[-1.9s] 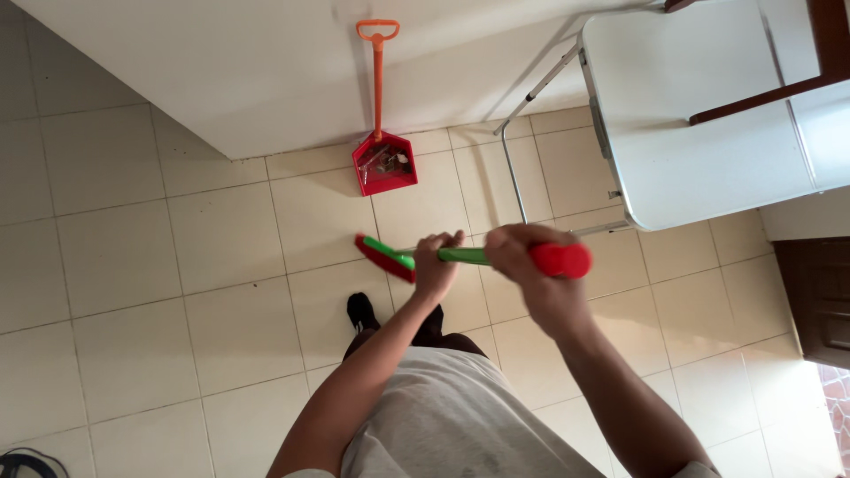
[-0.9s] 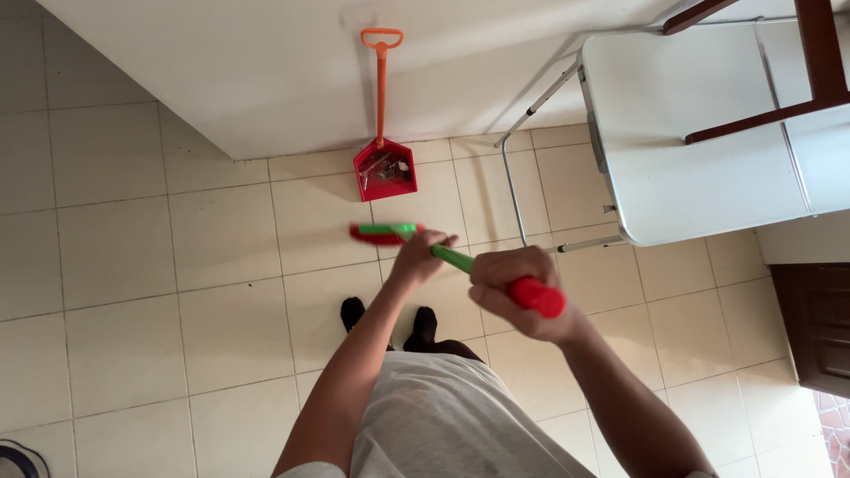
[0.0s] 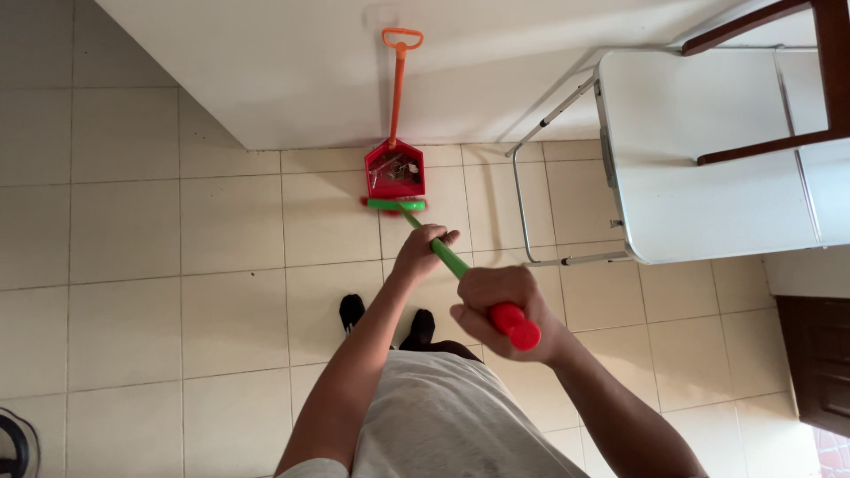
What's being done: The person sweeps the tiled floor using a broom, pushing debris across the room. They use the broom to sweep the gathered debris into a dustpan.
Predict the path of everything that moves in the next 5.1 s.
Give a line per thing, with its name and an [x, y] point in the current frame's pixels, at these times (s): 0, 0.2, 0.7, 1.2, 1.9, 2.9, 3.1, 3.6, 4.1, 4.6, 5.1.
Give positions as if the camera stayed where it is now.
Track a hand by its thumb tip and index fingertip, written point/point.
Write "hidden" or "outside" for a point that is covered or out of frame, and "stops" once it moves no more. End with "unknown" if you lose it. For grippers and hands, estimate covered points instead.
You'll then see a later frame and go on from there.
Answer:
green broom with red bristles: [442, 251] [463, 249] [364, 307] [438, 277] [308, 299] [274, 312] [256, 309] [283, 312] [378, 271] [477, 275] [448, 258]
left hand: [461, 232]/[439, 248] [478, 246]/[459, 254] [365, 299]/[365, 309] [448, 262]/[455, 260] [348, 285]/[352, 285] [337, 299]/[342, 297] [313, 296]/[304, 310] [317, 306]/[317, 309] [414, 247]/[420, 252] [500, 262]/[488, 286] [465, 242]/[448, 261]
right hand: [465, 310]/[492, 322] [530, 317]/[559, 340] [436, 246]/[440, 265] [481, 294]/[483, 304] [383, 351]/[410, 345] [245, 380]/[267, 399] [289, 308]/[299, 330] [309, 318]/[309, 314] [359, 374]/[390, 367] [629, 263]/[636, 318] [473, 303]/[494, 323]

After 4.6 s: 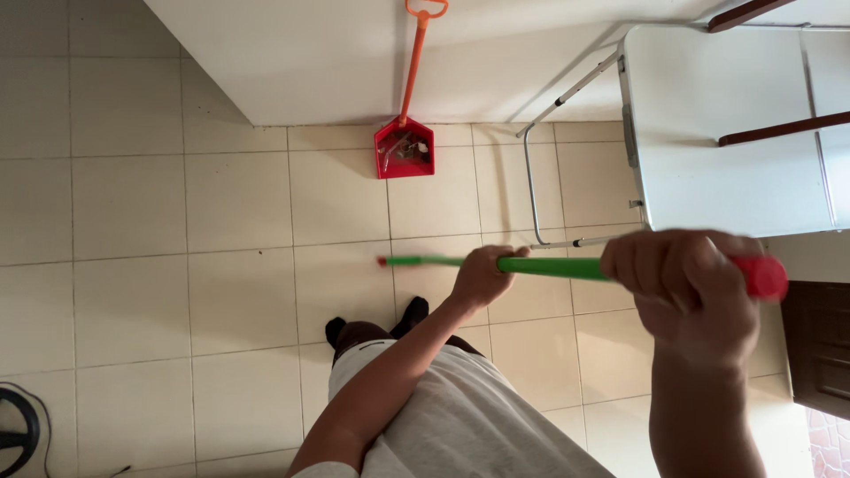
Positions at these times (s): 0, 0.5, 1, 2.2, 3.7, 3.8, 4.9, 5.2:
green broom with red bristles: [513, 264] [475, 248] [540, 263] [286, 314] [180, 385] [201, 368] [140, 405] [129, 413]
left hand: [525, 251]/[511, 275] [484, 232]/[466, 251] [543, 252]/[530, 269] [314, 307]/[304, 319] [219, 361]/[220, 366] [239, 342]/[243, 344] [188, 389]/[183, 390] [199, 381]/[203, 383]
right hand: [695, 249]/[701, 301] [518, 292]/[539, 311] [668, 277]/[667, 291] [344, 266]/[350, 289] [161, 371]/[191, 388] [190, 360]/[203, 373] [123, 372]/[140, 395] [52, 460]/[74, 464]

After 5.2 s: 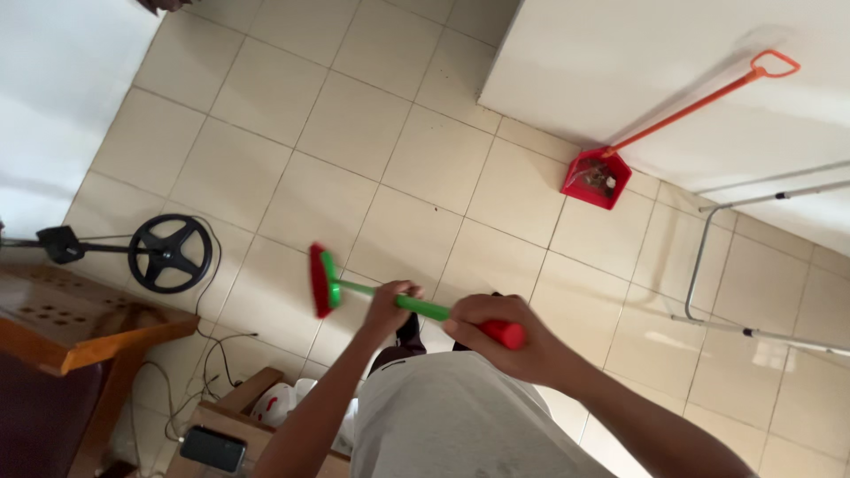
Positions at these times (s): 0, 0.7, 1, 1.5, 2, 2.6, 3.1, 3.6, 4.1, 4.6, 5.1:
green broom with red bristles: [408, 303] [370, 288] [410, 304] [490, 302] [386, 297] [524, 301] [431, 283] [435, 258] [552, 272] [474, 290] [590, 288]
left hand: [415, 294]/[416, 298] [376, 289]/[373, 292] [420, 296]/[417, 299] [506, 300]/[498, 308] [386, 296]/[379, 303] [541, 294]/[531, 305] [434, 281]/[432, 288] [440, 251]/[443, 254] [540, 269]/[547, 272] [459, 292]/[467, 289] [585, 283]/[583, 288]
right hand: [451, 328]/[455, 339] [457, 257]/[456, 290] [469, 305]/[463, 317] [570, 375]/[598, 402] [471, 274]/[468, 309] [539, 366]/[577, 389] [544, 272]/[545, 305] [472, 310]/[479, 322] [652, 350]/[662, 365] [576, 266]/[582, 301] [663, 334]/[665, 361]

